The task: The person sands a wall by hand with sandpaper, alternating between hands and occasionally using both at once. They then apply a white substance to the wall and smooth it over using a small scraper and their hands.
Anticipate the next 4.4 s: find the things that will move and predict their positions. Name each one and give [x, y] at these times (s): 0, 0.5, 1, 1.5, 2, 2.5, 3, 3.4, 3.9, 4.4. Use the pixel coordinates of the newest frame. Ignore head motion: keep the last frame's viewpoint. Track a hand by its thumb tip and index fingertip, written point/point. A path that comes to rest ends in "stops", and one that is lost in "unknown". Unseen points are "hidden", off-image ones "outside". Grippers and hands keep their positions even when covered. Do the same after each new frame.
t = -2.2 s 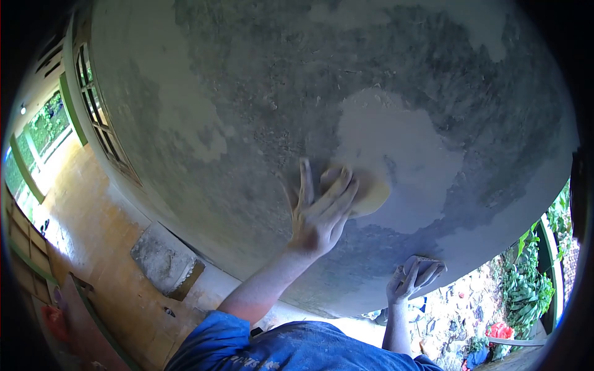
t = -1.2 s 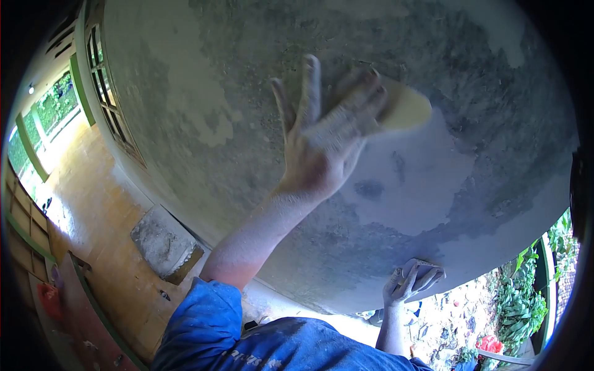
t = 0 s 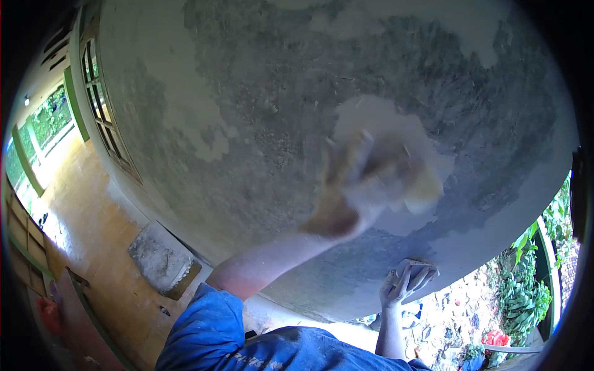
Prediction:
worn rounded piece of sandpaper, yellowish and white: [410, 181] [370, 120] [378, 143] [394, 183] [373, 135] [337, 219] [261, 238] [234, 246] [230, 253] [231, 255]
worn folded piece of sandpaper, dusty white: [419, 271] [417, 271] [417, 271] [417, 272] [417, 273] [431, 274] [427, 211] [416, 176] [397, 137] [371, 152]
left hand: [384, 185]/[406, 165] [366, 164]/[387, 143] [364, 162]/[380, 140] [367, 166]/[382, 141] [355, 157]/[375, 130] [333, 230]/[345, 212] [251, 241]/[257, 231] [223, 249]/[228, 241] [219, 256]/[224, 247] [221, 257]/[224, 251]

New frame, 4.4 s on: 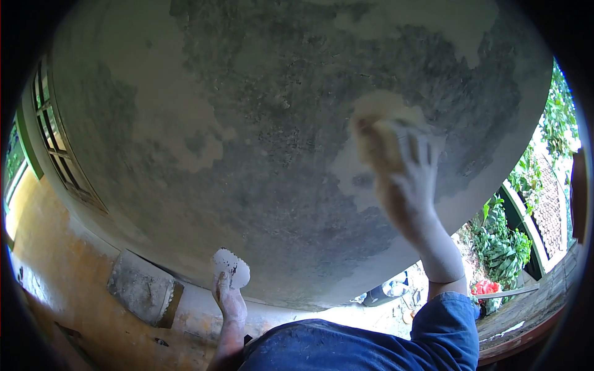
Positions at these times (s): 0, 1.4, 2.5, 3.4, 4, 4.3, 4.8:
worn rounded piece of sandpaper, yellowish and white: [232, 268] [227, 273] [228, 280] [236, 279] [213, 268] [194, 252] [169, 222]
worn folded piece of sandpaper, dusty white: [382, 139] [371, 147] [393, 112] [405, 96] [415, 108] [407, 115] [378, 134]
left hand: [223, 273]/[222, 265] [219, 277]/[218, 269] [219, 284]/[218, 275] [230, 285]/[224, 278] [208, 274]/[201, 264] [192, 251]/[183, 242] [177, 225]/[170, 211]
right hand: [374, 155]/[360, 130] [369, 147]/[365, 140] [379, 133]/[377, 128] [394, 132]/[394, 116] [398, 134]/[400, 127] [380, 145]/[382, 139] [361, 144]/[363, 141]

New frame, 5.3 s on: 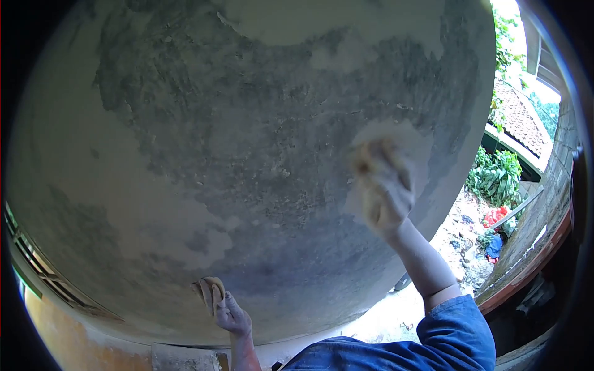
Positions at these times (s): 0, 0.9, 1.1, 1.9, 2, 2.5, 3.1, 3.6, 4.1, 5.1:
worn folded piece of sandpaper, dusty white: [376, 160] [385, 142] [394, 142] [360, 170] [393, 140] [377, 157] [384, 153] [370, 164] [390, 151] [421, 209]
right hand: [360, 176]/[363, 175] [372, 163]/[374, 158] [374, 165]/[377, 156] [361, 182]/[361, 174] [382, 166]/[380, 157] [377, 179]/[372, 164] [376, 175]/[378, 169] [365, 182]/[369, 172] [376, 167]/[376, 157] [416, 212]/[417, 204]

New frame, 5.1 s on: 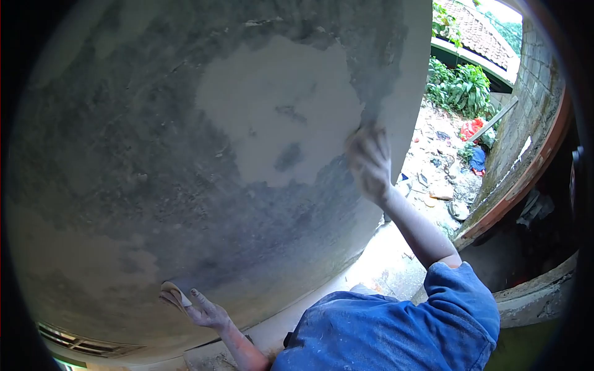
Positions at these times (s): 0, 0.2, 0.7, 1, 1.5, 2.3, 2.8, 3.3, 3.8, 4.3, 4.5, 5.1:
worn rounded piece of sandpaper, yellowish and white: [175, 294] [175, 295] [203, 293] [263, 287] [289, 286] [309, 275] [316, 269] [315, 268] [309, 274] [305, 275] [306, 275] [294, 279]
worn folded piece of sandpaper, dusty white: [366, 142] [406, 91] [401, 53] [379, 175] [402, 74] [396, 181] [400, 181] [412, 56] [392, 81] [401, 73] [382, 114] [371, 110]
left hand: [193, 291]/[171, 289] [191, 290]/[171, 290] [206, 290]/[189, 286] [261, 286]/[247, 287] [291, 285]/[276, 285] [310, 273]/[297, 273] [316, 269]/[304, 267] [318, 266]/[305, 266] [310, 272]/[295, 272] [306, 273]/[299, 275] [306, 273]/[300, 275] [297, 277]/[284, 277]
right hand: [362, 146]/[359, 137] [391, 108]/[390, 96] [393, 74]/[387, 67] [377, 184]/[367, 184] [391, 96]/[386, 80] [406, 175]/[393, 171] [405, 173]/[393, 166] [412, 75]/[406, 62] [392, 92]/[381, 82] [396, 101]/[385, 86] [384, 127]/[370, 116] [372, 122]/[361, 108]

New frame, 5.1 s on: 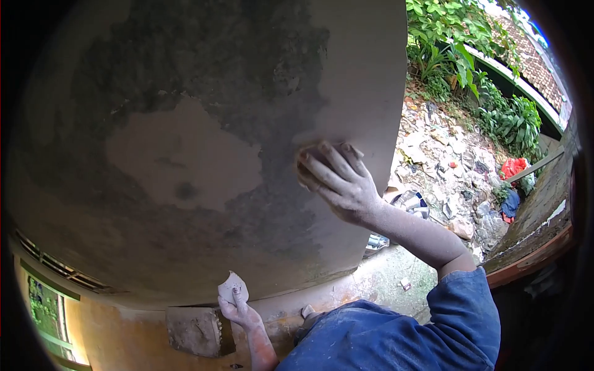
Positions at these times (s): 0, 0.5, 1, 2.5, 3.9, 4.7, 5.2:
worn rounded piece of sandpaper, yellowish and white: [233, 289] [162, 254] hidden [203, 308] [190, 321] [182, 292] [174, 291]
worn folded piece of sandpaper, dusty white: [323, 161] [377, 108] [354, 15] [32, 130] hidden hidden [46, 166]
left hand: [235, 289]/[227, 285] [171, 257]/[163, 248] [187, 250]/[174, 238] [210, 314]/[203, 300] [200, 329]/[198, 321] [186, 301]/[187, 293] [177, 300]/[176, 290]
right hand: [324, 174]/[305, 161] [354, 141]/[340, 117] [336, 45]/[335, 3] [32, 128]/[27, 125] unknown

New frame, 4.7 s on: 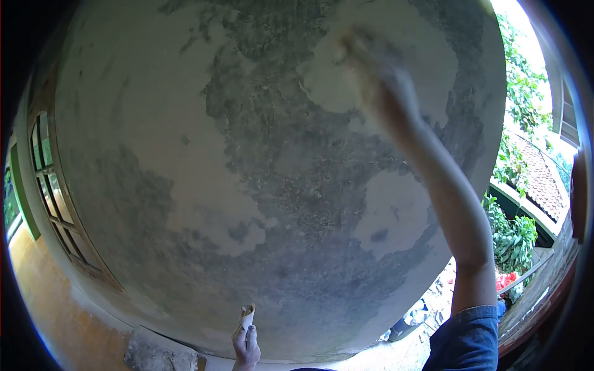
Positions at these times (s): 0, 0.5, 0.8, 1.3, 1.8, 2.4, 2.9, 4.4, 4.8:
worn folded piece of sandpaper, dusty white: [362, 51] [309, 103] [304, 99] [359, 121] [426, 77] [397, 40] [334, 59] [423, 87] [453, 74]
left hand: [252, 328]/[250, 320] [246, 323]/[245, 313] [242, 326]/[242, 316] [238, 326]/[241, 329] [243, 328]/[246, 324] [243, 331]/[247, 327] [240, 331]/[243, 327] [250, 331]/[252, 324] [253, 334]/[255, 327]
right hand: [351, 69]/[339, 45] [310, 107]/[289, 85] [306, 124]/[287, 106] [364, 131]/[348, 114] [407, 94]/[397, 74] [379, 62]/[364, 52] [349, 71]/[331, 61] [434, 89]/[426, 75] [437, 91]/[434, 76]

